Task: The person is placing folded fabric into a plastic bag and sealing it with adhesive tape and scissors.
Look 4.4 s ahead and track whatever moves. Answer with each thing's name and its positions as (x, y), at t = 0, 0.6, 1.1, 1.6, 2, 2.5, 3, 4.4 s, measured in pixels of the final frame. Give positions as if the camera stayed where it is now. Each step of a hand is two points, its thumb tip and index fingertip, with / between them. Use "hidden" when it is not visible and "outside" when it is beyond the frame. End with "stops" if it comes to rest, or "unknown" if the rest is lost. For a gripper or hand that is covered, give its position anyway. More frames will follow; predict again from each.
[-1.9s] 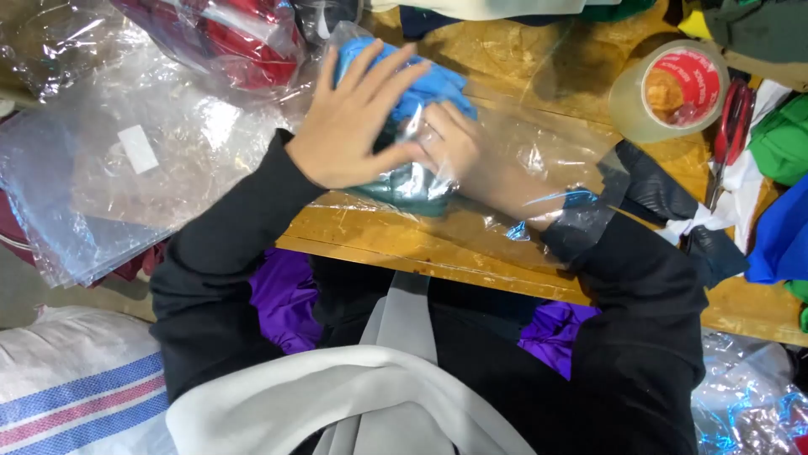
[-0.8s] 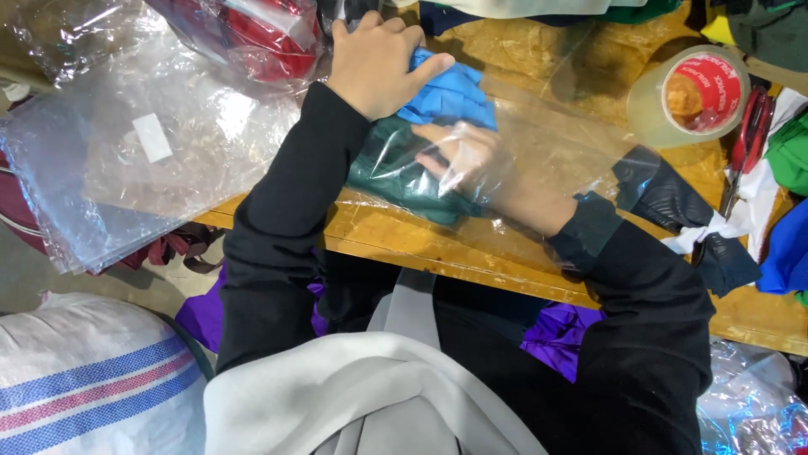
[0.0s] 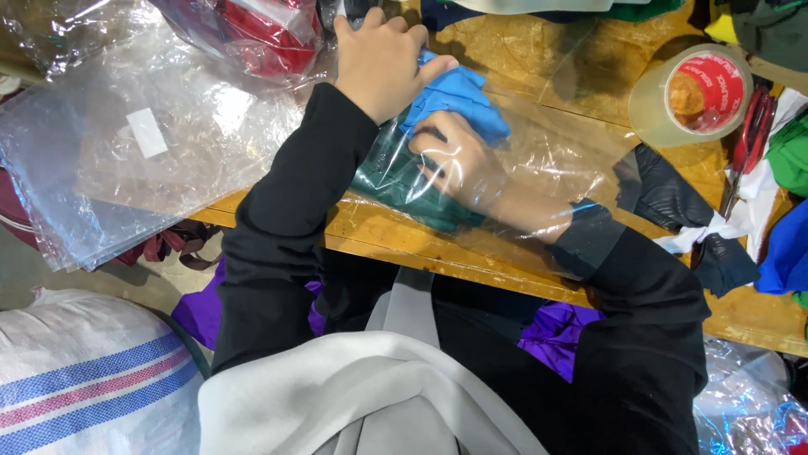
left hand: (454, 57)/(418, 39) (447, 51)/(416, 49) (450, 53)/(424, 49) (451, 52)/(418, 54) (448, 45)/(419, 54) (451, 50)/(426, 50) (451, 49)/(422, 54) (454, 57)/(419, 58)
right hand: (418, 160)/(417, 150) (432, 150)/(447, 112) (428, 114)/(425, 100) (400, 113)/(385, 112) (397, 114)/(397, 112) (402, 119)/(409, 134) (414, 138)/(408, 140) (439, 201)/(417, 139)

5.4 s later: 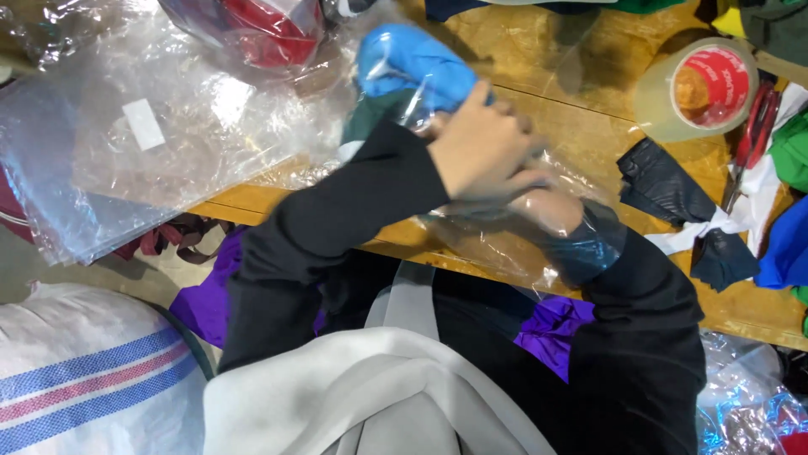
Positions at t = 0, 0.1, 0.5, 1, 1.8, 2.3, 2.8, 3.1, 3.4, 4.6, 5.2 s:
clear plastic bag: (470, 152) (477, 152) (492, 149) (493, 147) (489, 154) (494, 159) (493, 158) (504, 156) (504, 156) (504, 166) (502, 175)
folded light blue fabric: (419, 63) (440, 64) (475, 58) (468, 53) (464, 54) (469, 59) (459, 52) (476, 57) (476, 64) (479, 80) (481, 81)
folded dark green fabric: (385, 120) (398, 125) (417, 113) (413, 114) (411, 112) (411, 114) (399, 101) (432, 138) (428, 151) (428, 161) (438, 178)
left hand: (556, 181)/(543, 155) (561, 175)/(544, 166) (593, 174)/(574, 174) (594, 172)/(570, 171) (579, 199)/(562, 183) (591, 184)/(575, 194) (552, 166)/(579, 152) (417, 130)/(389, 61) (409, 194)/(386, 65) (414, 184)/(389, 77) (405, 187)/(392, 90)
right hand: (408, 195)/(403, 142) (405, 194)/(400, 142) (437, 190)/(434, 146) (467, 209)/(464, 174) (474, 222)/(469, 189) (437, 188)/(431, 147) (437, 190)/(430, 149) (483, 129)/(443, 102) (434, 123)/(402, 86) (407, 99)/(406, 84) (428, 115)/(423, 116)

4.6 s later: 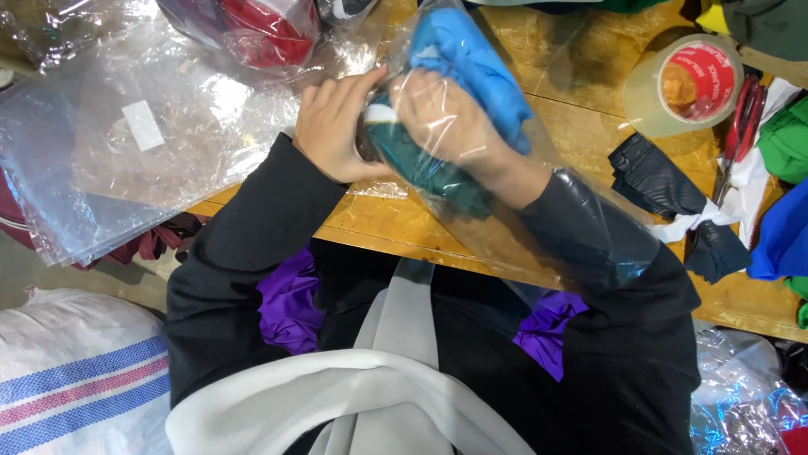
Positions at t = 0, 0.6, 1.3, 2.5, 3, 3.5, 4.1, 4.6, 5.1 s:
clear plastic bag: (499, 158) (497, 167) (502, 168) (480, 156) (487, 156) (486, 157) (486, 155) (486, 153) (495, 145)
folded dark green fabric: (423, 154) (434, 171) (445, 176) (400, 127) (409, 128) (406, 121) (405, 117) (408, 118) (427, 119)
left hand: (410, 178)/(383, 72) (402, 181)/(387, 85) (407, 185)/(390, 82) (447, 175)/(466, 179) (438, 204)/(469, 188) (441, 210)/(469, 190) (448, 206)/(472, 184) (448, 201)/(471, 190) (447, 206)/(479, 193)
right hand: (401, 93)/(400, 79) (423, 109)/(417, 110) (458, 145)/(404, 97) (419, 93)/(421, 94) (438, 146)/(428, 133) (432, 146)/(428, 135) (438, 132)/(431, 120) (467, 178)/(452, 153) (489, 161)/(540, 108)

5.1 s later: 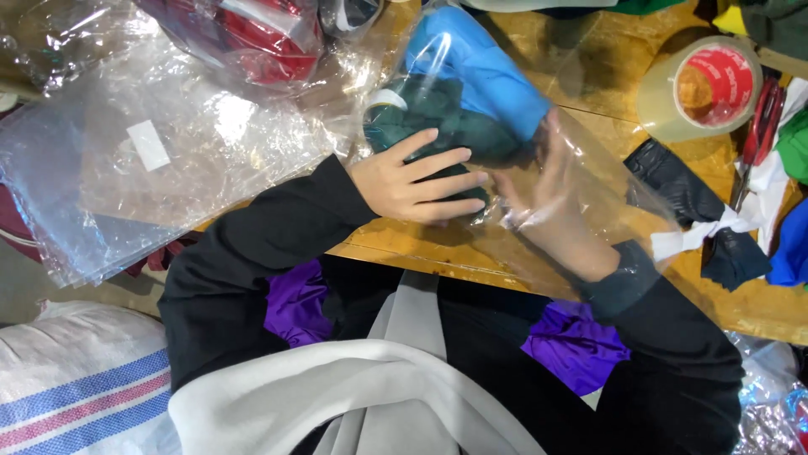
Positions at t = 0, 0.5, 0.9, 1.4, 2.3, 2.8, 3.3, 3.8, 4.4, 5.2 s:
clear plastic bag: (502, 158) (502, 160) (507, 154) (510, 153) (509, 155) (509, 160) (513, 164) (522, 168) (525, 166) (507, 159)
folded light blue fabric: (477, 70) (476, 71) (474, 67) (476, 62) (481, 68) (486, 73) (489, 80) (494, 91) (478, 92) (468, 73)
folded dark green fabric: (432, 134) (438, 155) (434, 154) (440, 159) (443, 159) (446, 167) (443, 173) (464, 175) (473, 178) (441, 151)
left hand: (454, 223)/(487, 209) (434, 32)/outside (436, 22)/(426, 24) (435, 24)/(423, 12) (444, 76)/(460, 12) (451, 70)/(467, 35) (454, 64)/(463, 43) (474, 62)/(458, 39) (466, 51)/(463, 37) (476, 226)/(504, 225)
right hand: (496, 173)/(548, 119) (487, 145)/(476, 134) (448, 127)/(444, 76) (445, 131)/(439, 61) (465, 215)/(440, 95) (430, 177)/(441, 109) (463, 168)/(439, 103) (485, 178)/(447, 123) (487, 166)/(456, 134) (467, 185)/(455, 138)

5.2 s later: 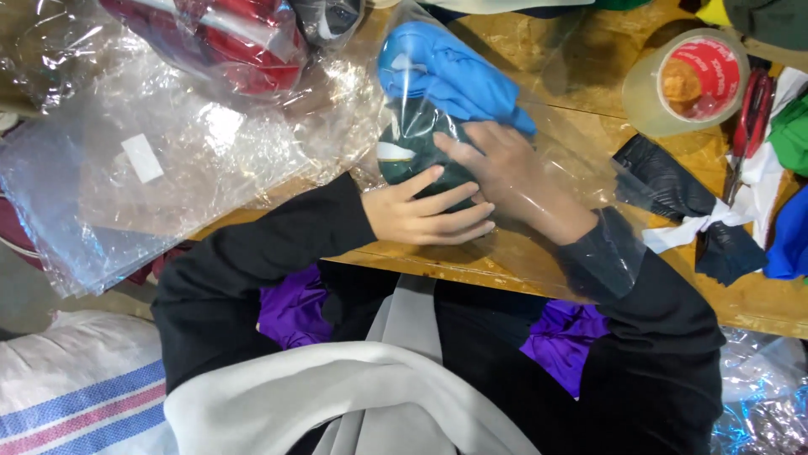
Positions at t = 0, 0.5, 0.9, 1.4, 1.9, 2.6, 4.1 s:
clear plastic bag: (492, 158) (482, 156) (475, 151) (476, 154) (485, 145) (482, 146) (487, 151)
folded light blue fabric: (452, 73) (444, 73) (440, 68) (444, 73) (447, 60) (438, 61) (452, 68)
folded dark green fabric: (427, 152) (406, 147) (389, 136) (396, 139) (414, 130) (414, 134) (407, 132)
left hand: (462, 226)/(490, 225) (456, 234)/(471, 220) (465, 225)/(468, 217) (465, 229)/(472, 222) (466, 226)/(476, 220) (473, 222)/(485, 218) (468, 231)/(484, 227)
right hand: (456, 185)/(441, 138) (436, 158)/(407, 124) (423, 149)/(396, 107) (418, 188)/(392, 143) (502, 149)/(476, 100) (481, 129)/(469, 80) (473, 174)/(434, 125)

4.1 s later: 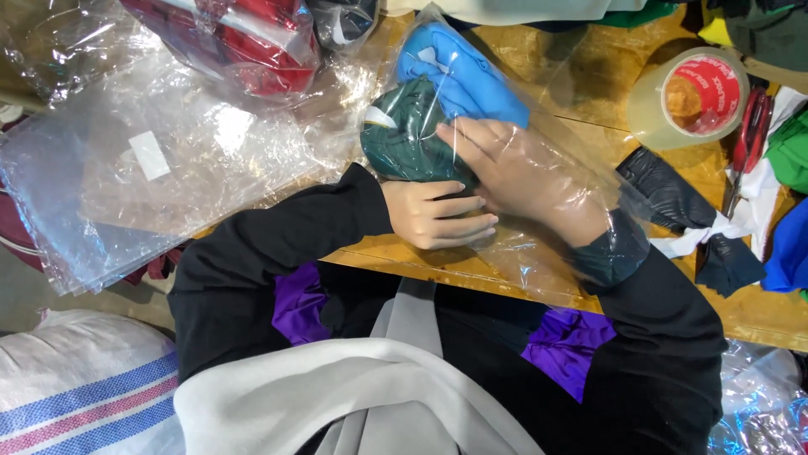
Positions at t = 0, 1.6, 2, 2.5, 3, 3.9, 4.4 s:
clear plastic bag: (495, 158) (459, 66) (565, 65) (533, 64) (495, 62) (511, 70) (515, 72)
folded light blue fabric: (462, 76) (534, 72) (594, 114) (572, 76) (537, 72) (565, 81) (568, 82)
folded dark green fabric: (417, 136) (447, 100) (503, 100) (479, 61) (447, 59) (462, 72) (465, 72)
left hand: (475, 236)/(491, 232) (393, 61)/(416, 43) (468, 39)/outside (481, 102)/(444, 11) (451, 76)/(440, 26) (467, 113)/(435, 23) (472, 115)/(437, 25)
right hand: (478, 181)/(444, 131) (591, 152)/(625, 79) (530, 157)/(549, 121) (539, 163)/(578, 85) (569, 146)/(589, 118) (576, 129)/(574, 138) (589, 125)/(588, 127)

